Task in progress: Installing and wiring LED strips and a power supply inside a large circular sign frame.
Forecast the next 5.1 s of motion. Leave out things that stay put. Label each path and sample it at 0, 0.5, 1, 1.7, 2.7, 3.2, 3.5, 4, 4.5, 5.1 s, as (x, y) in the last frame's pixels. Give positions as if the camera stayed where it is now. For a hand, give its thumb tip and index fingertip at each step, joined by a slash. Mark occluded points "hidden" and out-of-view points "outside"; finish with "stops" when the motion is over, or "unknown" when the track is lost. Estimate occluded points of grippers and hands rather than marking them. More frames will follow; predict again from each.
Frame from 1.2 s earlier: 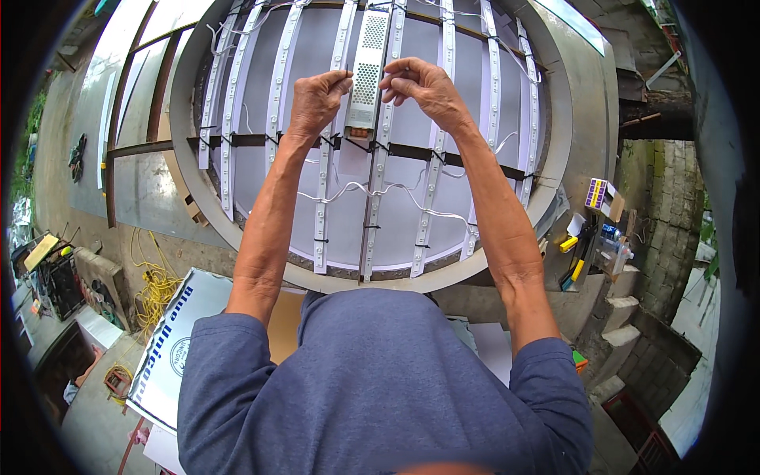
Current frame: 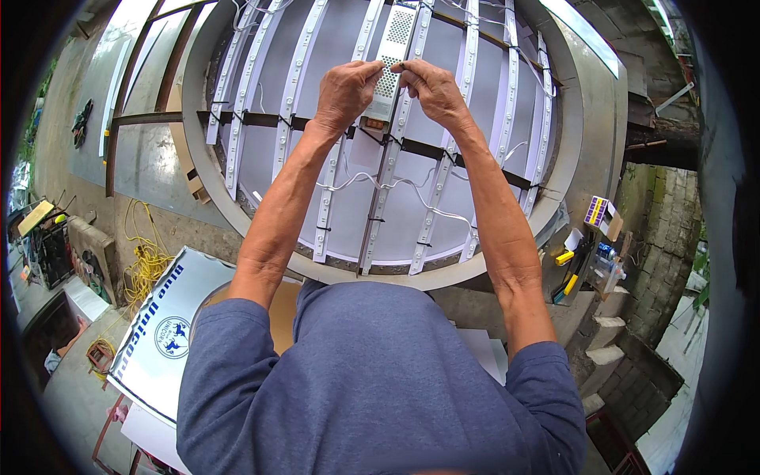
black zip tie: (392, 67) (390, 72) (393, 78) (390, 77) (404, 86) (426, 99) (410, 94) (405, 90) (398, 91) (405, 97)
left hand: (380, 73)/(382, 64) (380, 76)/(384, 66) (380, 79)/(386, 69) (388, 82)/(395, 68) (399, 86)/(405, 77) (399, 96)/(401, 91) (397, 97)/(400, 90) (398, 96)/(400, 91) (400, 98)/(403, 86) (387, 121)/(389, 86)
right hand: (404, 73)/(393, 72) (394, 78)/(391, 87) (402, 78)/(397, 83) (394, 77)/(397, 77) (417, 80)/(419, 85) (461, 111)/(465, 110) (414, 103)/(423, 94) (414, 98)/(408, 101) (404, 93)/(401, 99) (412, 104)/(409, 112)

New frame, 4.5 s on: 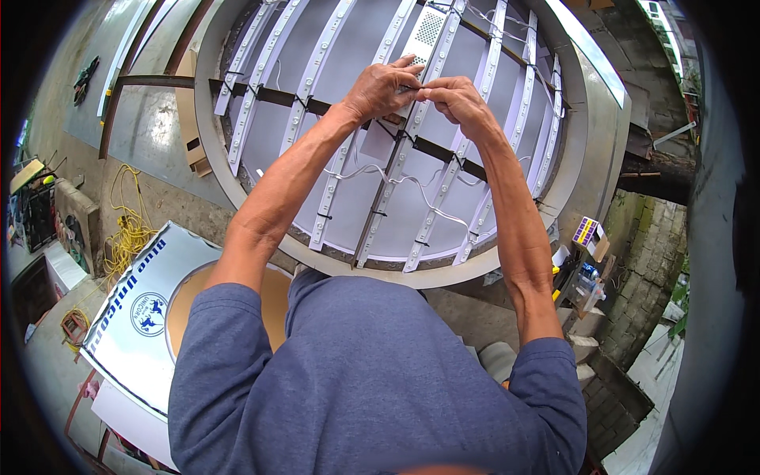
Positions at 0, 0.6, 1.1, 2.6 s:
left hand: (417, 96)/(422, 86) (403, 117)/(410, 83) (392, 125)/(402, 91) (413, 91)/(412, 85)

